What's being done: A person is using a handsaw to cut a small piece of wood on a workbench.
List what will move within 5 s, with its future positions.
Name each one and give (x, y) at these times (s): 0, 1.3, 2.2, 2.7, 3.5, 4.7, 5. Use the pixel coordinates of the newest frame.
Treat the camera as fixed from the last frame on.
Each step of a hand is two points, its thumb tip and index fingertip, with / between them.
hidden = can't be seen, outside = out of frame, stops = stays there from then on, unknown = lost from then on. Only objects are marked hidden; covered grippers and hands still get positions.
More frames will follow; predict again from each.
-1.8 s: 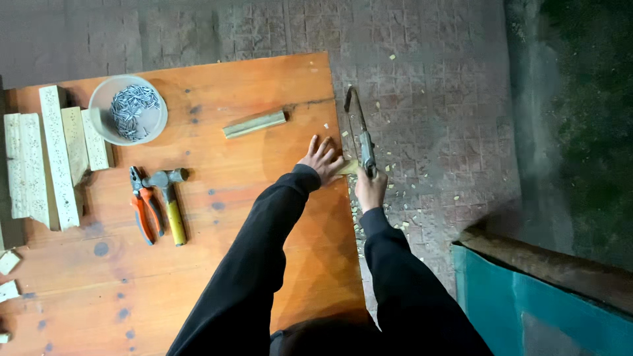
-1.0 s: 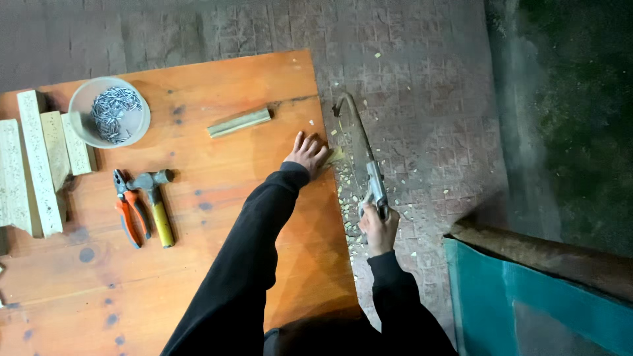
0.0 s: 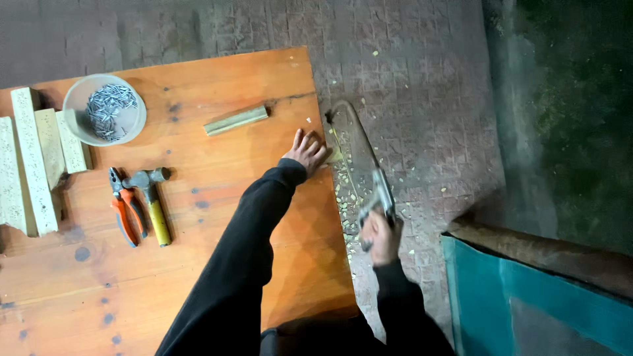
hacksaw with grey handle: (376, 170) (349, 126) (362, 135) (372, 155) (358, 160) (366, 152) (349, 135)
left hand: (328, 165)/(324, 147) (326, 163)/(325, 153) (327, 171)/(316, 158) stops
right hand: (372, 212)/(372, 234) (345, 164)/(345, 174) (359, 154)/(363, 167) (372, 192)/(377, 211) (354, 193)/(356, 208) (365, 175)/(371, 191) (343, 147)/(350, 159)

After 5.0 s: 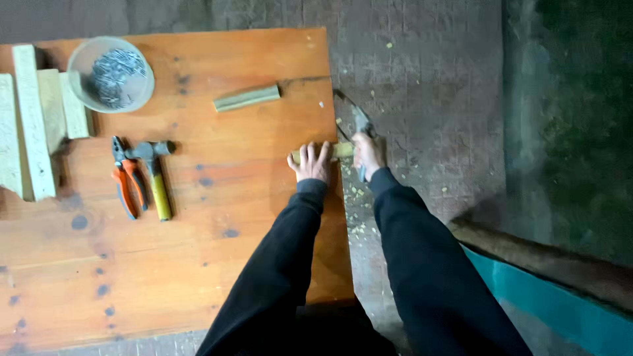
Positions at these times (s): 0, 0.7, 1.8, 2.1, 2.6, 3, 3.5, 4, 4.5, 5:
hacksaw with grey handle: (361, 121) (367, 139) (386, 174) (385, 172) (389, 180) (382, 170) (363, 125) (370, 162) (366, 161) (371, 151)
right hand: (353, 133)/(360, 146) (362, 163)/(368, 179) (378, 216)/(382, 239) (378, 213)/(383, 239) (381, 225)/(388, 251) (373, 211)/(374, 232) (354, 158)/(354, 167) (357, 210)/(369, 212) (355, 204)/(361, 215) (360, 190)/(364, 209)

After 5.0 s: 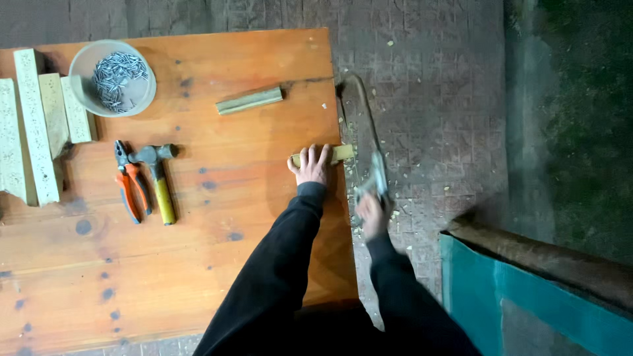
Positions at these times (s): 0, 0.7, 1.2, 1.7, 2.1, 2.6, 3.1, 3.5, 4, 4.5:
hacksaw with grey handle: (377, 152) (374, 142) (378, 141) (376, 142) (366, 123) (376, 122) (366, 122) (375, 132) (395, 161) (396, 181)
right hand: (367, 191)/(370, 210) (363, 178)/(364, 193) (363, 176)/(364, 195) (369, 173)/(369, 187) (356, 138)/(358, 152) (363, 148)/(367, 163) (359, 160)/(363, 174) (371, 170)/(374, 184) (387, 197)/(394, 219) (384, 209)/(392, 237)

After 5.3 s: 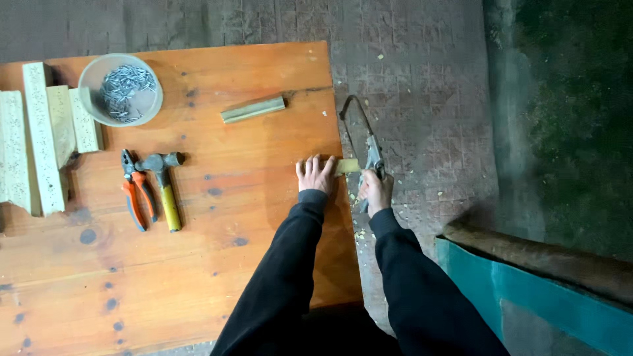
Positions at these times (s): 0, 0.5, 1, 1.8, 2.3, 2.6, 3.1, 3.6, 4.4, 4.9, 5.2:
hacksaw with grey handle: (371, 141) (362, 138) (353, 140) (355, 141) (393, 154) (403, 163) (395, 169) (367, 134) (404, 156) (366, 131) (369, 140)
right hand: (362, 170)/(365, 187) (359, 173)/(361, 184) (354, 181)/(357, 192) (356, 182)/(358, 189) (387, 187)/(392, 204) (398, 198)/(404, 220) (389, 202)/(395, 225) (359, 148)/(365, 159) (401, 179)/(420, 197) (359, 147)/(367, 160) (363, 161)/(369, 175)

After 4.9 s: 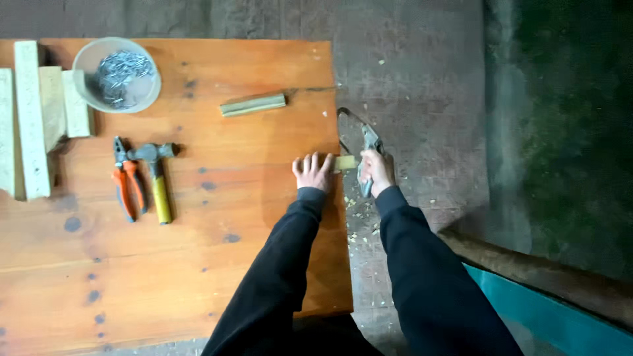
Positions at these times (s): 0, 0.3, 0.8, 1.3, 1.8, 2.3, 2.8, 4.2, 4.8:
hacksaw with grey handle: (368, 136) (370, 146) (403, 191) (400, 190) (378, 175) (368, 149) (388, 205) (376, 158) (374, 169)
right hand: (359, 151)/(366, 165) (363, 166)/(368, 181) (395, 230)/(403, 255) (390, 231)/(399, 255) (367, 215)/(367, 227) (355, 186)/(356, 198) (379, 252)/(381, 263) (367, 192)/(365, 208) (362, 209)/(363, 226)

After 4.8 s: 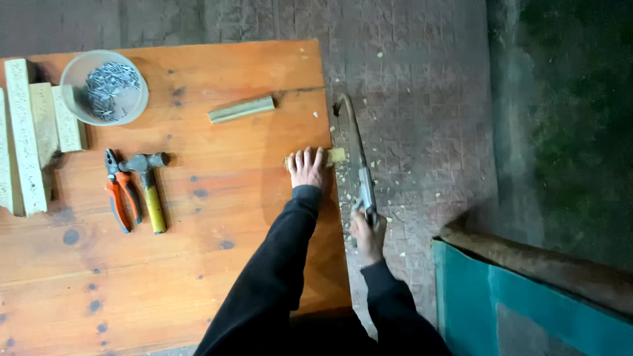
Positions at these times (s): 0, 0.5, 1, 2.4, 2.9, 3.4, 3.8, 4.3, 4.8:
hacksaw with grey handle: (363, 168) (355, 131) (353, 143) (356, 147) (366, 165) (359, 131) (371, 197) (372, 183) (357, 132)
right hand: (352, 210)/(354, 227) (346, 163)/(348, 175) (341, 182)/(343, 186) (347, 183)/(351, 193) (355, 206)/(358, 227) (346, 163)/(348, 175) (367, 243)/(367, 254) (363, 228)/(365, 253) (346, 165)/(349, 180)

